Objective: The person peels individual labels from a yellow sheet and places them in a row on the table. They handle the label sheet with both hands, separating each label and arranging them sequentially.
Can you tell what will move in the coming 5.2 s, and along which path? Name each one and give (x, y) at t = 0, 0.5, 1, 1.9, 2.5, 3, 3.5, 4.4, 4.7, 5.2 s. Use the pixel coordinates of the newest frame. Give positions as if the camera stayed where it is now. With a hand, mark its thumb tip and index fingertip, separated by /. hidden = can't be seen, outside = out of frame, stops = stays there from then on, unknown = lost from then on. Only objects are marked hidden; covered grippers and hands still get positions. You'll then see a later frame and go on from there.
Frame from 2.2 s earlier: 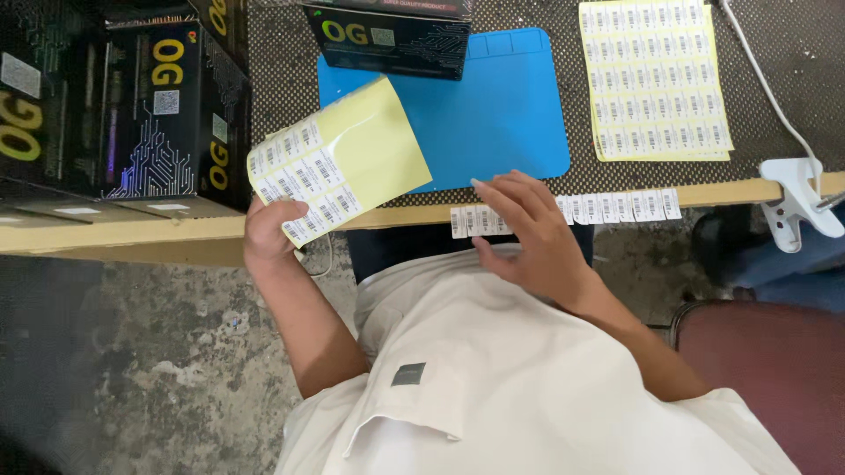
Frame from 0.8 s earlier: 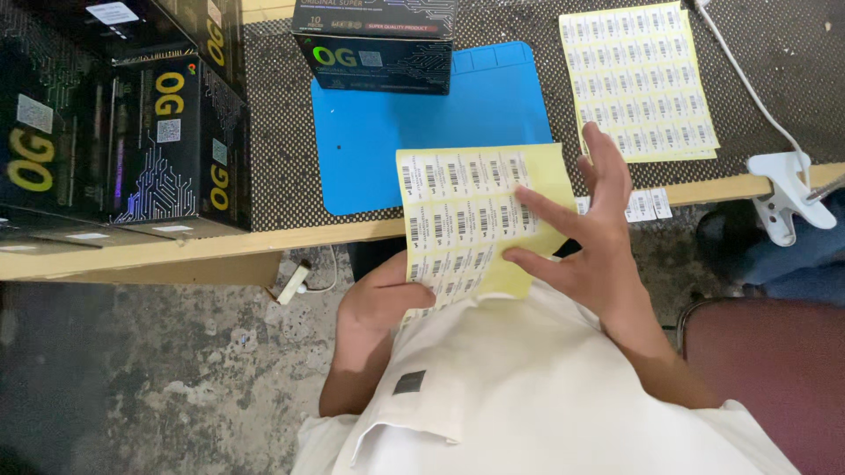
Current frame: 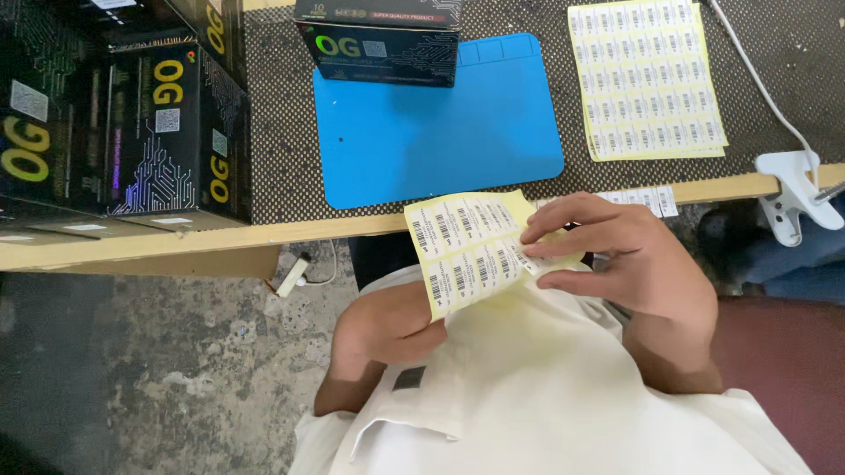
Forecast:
yellow barcode label sheet: (478, 253) (465, 238) (281, 132) stops
white barcode label: (528, 261) (527, 232) (426, 226) (429, 216) (427, 218) (425, 220) (422, 223) (418, 232) stops
left hand: (453, 321)/(503, 283) (413, 306)/(436, 269) (285, 196)/(269, 154) (291, 197)/(279, 161) (290, 197)/(278, 163) (290, 194)/(275, 162) (290, 195)/(277, 160) (292, 198)/(279, 166) stops
right hand: (543, 291)/(529, 262) (545, 250)/(553, 247) (433, 233)/(420, 218) (440, 232)/(431, 199) (439, 233)/(427, 199) (433, 235)/(421, 204) (420, 255)/(416, 215) (420, 235)/(411, 227) (421, 236)/(417, 230) (419, 245)/(400, 214)

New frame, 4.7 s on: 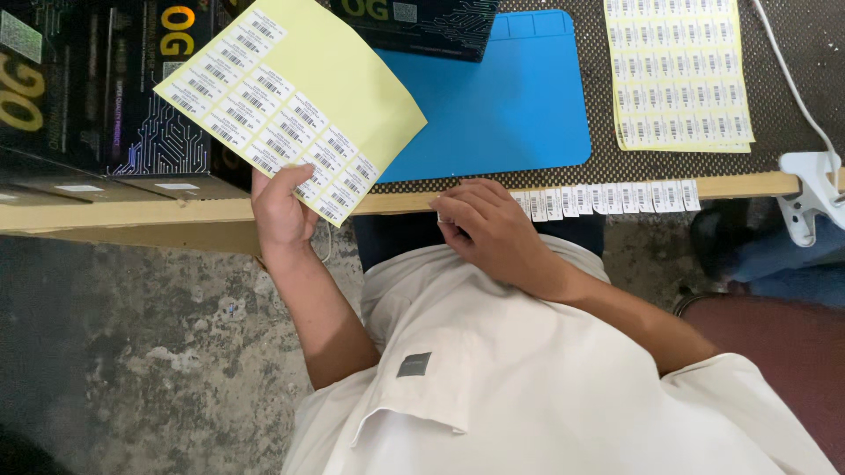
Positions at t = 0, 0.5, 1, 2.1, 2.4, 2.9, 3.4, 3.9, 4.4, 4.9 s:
yellow barcode label sheet: (296, 106) (296, 104) (296, 102) (298, 103) (298, 102) (298, 103) (300, 105) (300, 104) (300, 102) (352, 141)
left hand: (308, 177)/(294, 143) (307, 175)/(297, 138) (307, 176)/(294, 137) (308, 174)/(293, 137) (308, 170)/(291, 135) (307, 172)/(291, 136) (308, 175)/(294, 132) (306, 176)/(292, 131) (307, 177)/(289, 136) (340, 211)/(337, 159)
right hand: (441, 222)/(440, 216) (438, 232)/(424, 198) (440, 239)/(430, 202) (447, 237)/(439, 211) (459, 240)/(447, 200) (463, 251)/(452, 214) (498, 235)/(495, 191) (486, 259)/(466, 207) (471, 255)/(459, 196) (506, 253)/(520, 168)

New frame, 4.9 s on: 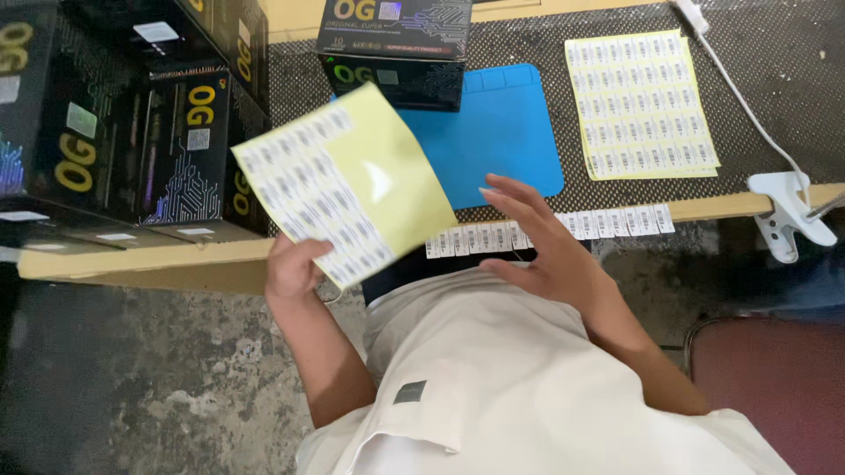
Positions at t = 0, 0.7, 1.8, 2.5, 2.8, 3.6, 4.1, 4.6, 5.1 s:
yellow barcode label sheet: (343, 185) (506, 301) (510, 304) (505, 305) (495, 307) (511, 323) (510, 328) (503, 315) (488, 307)
white barcode label: hidden (542, 267) (549, 279) (545, 275) (538, 273) (547, 281) (565, 282) (548, 273) (528, 258)
left hand: (334, 246)/(331, 200) (440, 361)/(484, 290) (447, 356)/(490, 299) (441, 354)/(476, 292) (447, 360)/(473, 287) (449, 361)/(499, 310) (455, 360)/(514, 320) (449, 354)/(510, 324) (440, 349)/(490, 307)
right hand: (481, 277)/(484, 200) (523, 311)/(525, 256) (541, 322)/(531, 268) (544, 317)/(535, 267) (538, 313)/(538, 282) (550, 309)/(543, 289) (555, 307)/(547, 287) (556, 288)/(552, 282) (532, 271)/(527, 265)

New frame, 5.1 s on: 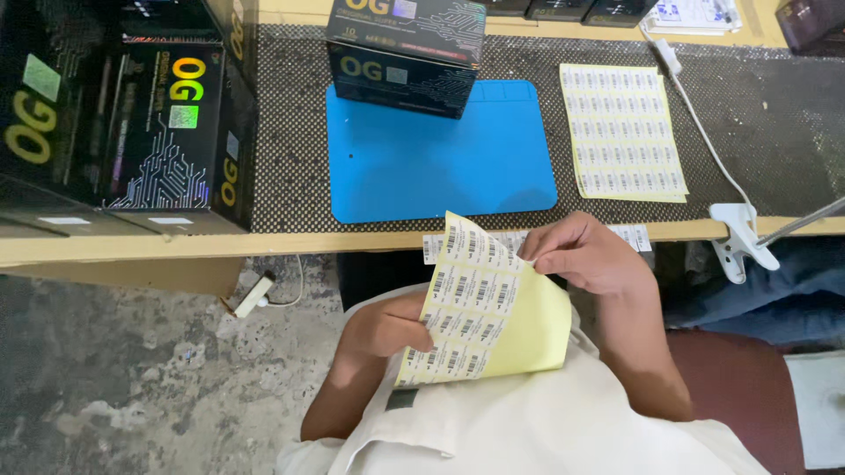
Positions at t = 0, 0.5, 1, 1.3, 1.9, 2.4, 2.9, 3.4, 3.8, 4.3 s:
yellow barcode label sheet: (488, 310) (307, 328) (286, 258) (281, 215) (271, 216) stops
white barcode label: (531, 263) (456, 213) (398, 232) (401, 235) (400, 236) (398, 235) (398, 236) (397, 239) (397, 239) (399, 247)
left hand: (438, 351)/(491, 310) (357, 334)/(386, 272) (246, 305)/(239, 233) (248, 282)/(232, 212) (249, 286)/(233, 218) (250, 285)/(233, 218) (247, 283)/(230, 216) (249, 282)/(235, 213) stops
right hand: (534, 276)/(528, 270) (472, 229)/(473, 222) (407, 251)/(397, 218) (411, 254)/(398, 215) (406, 254)/(400, 218) (405, 255)/(399, 218) (406, 254)/(396, 216) (407, 259)/(400, 221) (407, 258)/(397, 225) (406, 262)/(393, 238)

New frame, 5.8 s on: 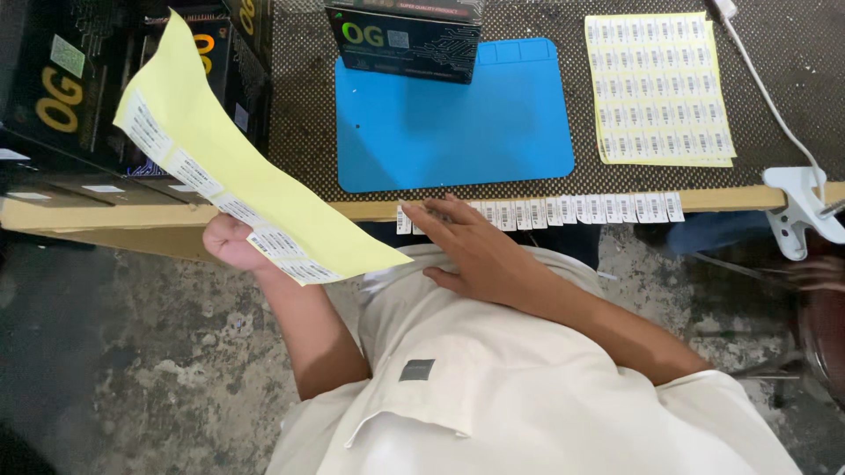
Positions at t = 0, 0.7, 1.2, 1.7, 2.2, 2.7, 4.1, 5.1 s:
yellow barcode label sheet: (231, 178) (254, 162) (324, 165) (502, 214) (581, 158) (520, 171) (457, 193) (244, 270)
white barcode label: hidden hidden hidden (476, 297) (517, 234) (504, 210) (511, 245) (391, 228)
left hand: (240, 241)/(232, 164) (253, 237)/(240, 151) (289, 242)/(290, 160) (440, 264)/(449, 194) (493, 261)/(502, 234) (488, 238)/(487, 230) (497, 268)/(497, 258) (169, 311)/(146, 278)
right hand: (427, 280)/(407, 216) (425, 287)/(410, 214) (443, 267)/(418, 219) (567, 237)/(567, 204) (638, 189)/(655, 153) (520, 254)/(534, 212) (517, 261)/(516, 256) (406, 239)/(378, 215)

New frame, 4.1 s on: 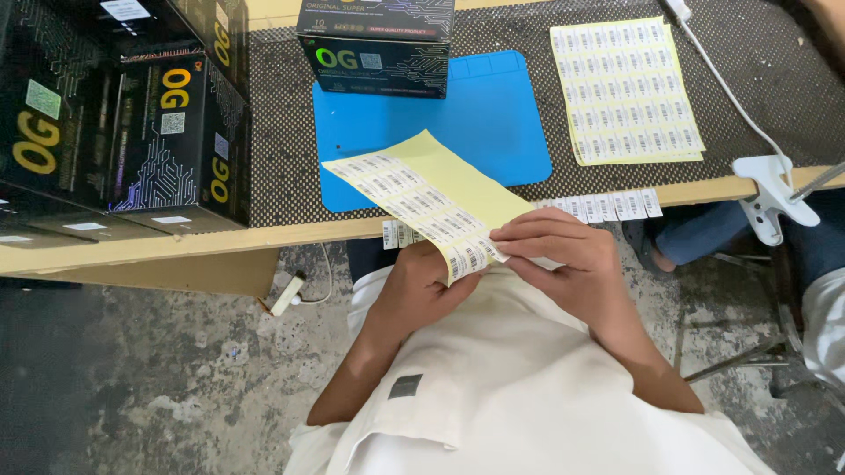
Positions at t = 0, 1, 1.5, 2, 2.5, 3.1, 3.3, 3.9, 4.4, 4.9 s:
yellow barcode label sheet: (436, 202) (231, 295) (253, 284) stops
white barcode label: (492, 249) (375, 242) (344, 220) (342, 224) (340, 224) (341, 228) (340, 229) (336, 250) (351, 227) (354, 230)
left hand: (481, 273)/(481, 263) (156, 343)/(130, 311) (186, 334)/(153, 284) (203, 326)/(172, 279) (235, 349)/(208, 308) (228, 359)/(202, 319) (227, 362)/(202, 321) (194, 318)/(164, 271) stops
right hand: (499, 264)/(498, 259) (391, 251)/(360, 230) (368, 229)/(329, 183) (367, 235)/(328, 187) (366, 233)/(326, 189) (364, 241)/(330, 198) (361, 243)/(325, 201) (353, 258)/(332, 215) (363, 241)/(336, 210) (368, 243)/(340, 214)

